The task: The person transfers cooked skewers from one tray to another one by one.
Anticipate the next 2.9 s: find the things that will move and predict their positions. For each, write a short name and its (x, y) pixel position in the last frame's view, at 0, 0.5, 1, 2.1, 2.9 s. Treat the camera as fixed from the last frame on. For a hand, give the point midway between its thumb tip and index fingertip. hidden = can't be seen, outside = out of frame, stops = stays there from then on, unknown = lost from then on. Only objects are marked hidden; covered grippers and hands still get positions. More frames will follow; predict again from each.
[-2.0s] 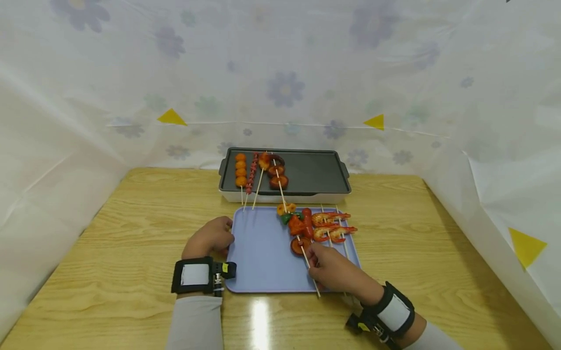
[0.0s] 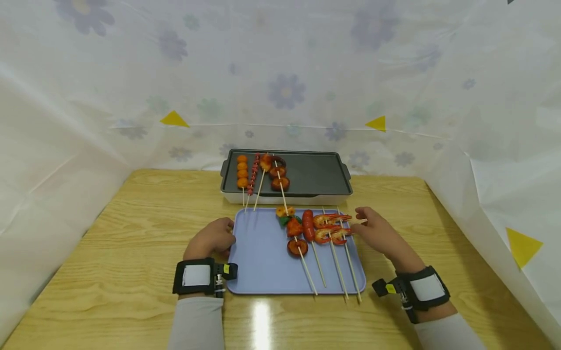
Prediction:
left hand: (235, 235) (234, 235) (234, 234) (235, 236) (286, 184)
right hand: (354, 217) (352, 233) stops

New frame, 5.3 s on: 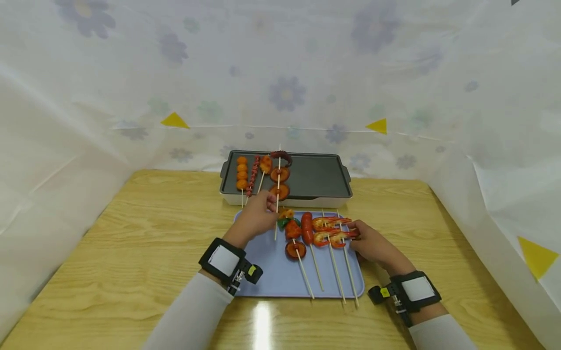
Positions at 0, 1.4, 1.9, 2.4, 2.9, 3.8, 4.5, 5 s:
brown mushroom skewer: (280, 176) (268, 216) (265, 223) (264, 229) (267, 231) (274, 231) stops
left hand: (279, 209) (263, 254) (261, 262) (263, 266) (266, 266) (274, 265) (278, 235) (279, 208)

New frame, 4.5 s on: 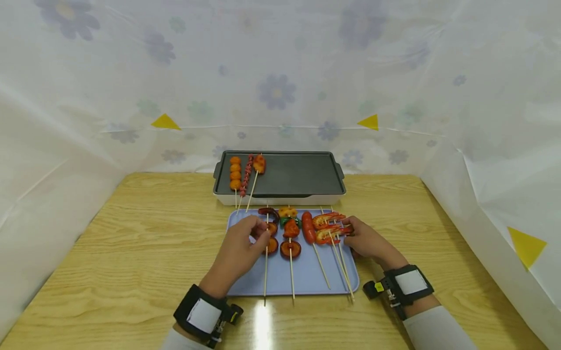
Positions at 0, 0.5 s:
left hand: (272, 234) (273, 206)

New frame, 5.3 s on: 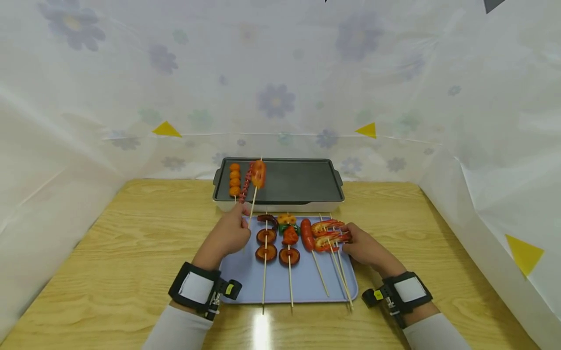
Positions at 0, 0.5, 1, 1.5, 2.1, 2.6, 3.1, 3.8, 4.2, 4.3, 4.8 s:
chicken wing skewer: (259, 175) (259, 189) (256, 200) (251, 218) (251, 229) stops
left hand: (250, 223) (249, 240) (250, 255) (247, 272) (246, 280) (247, 282) (248, 282) (247, 281) (249, 270) (249, 261) (248, 217)

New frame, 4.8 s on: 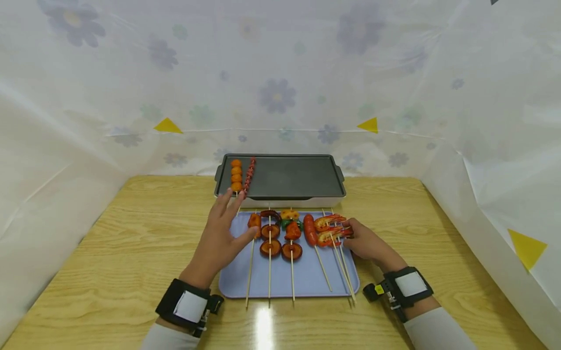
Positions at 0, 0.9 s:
left hand: (252, 213) (248, 191)

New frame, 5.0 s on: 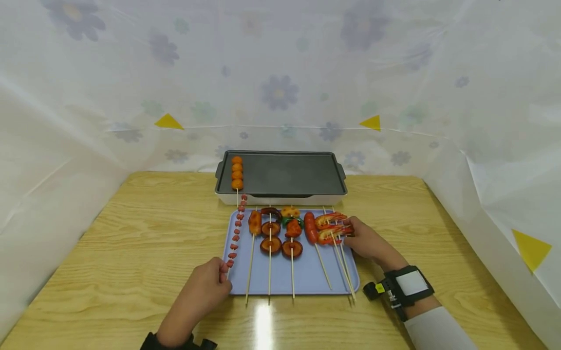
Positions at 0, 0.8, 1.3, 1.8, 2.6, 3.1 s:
thin red meat skewer: (238, 231) (242, 241) stops
left hand: (228, 280) (235, 287) (239, 287) (237, 273) (248, 207) (243, 183)

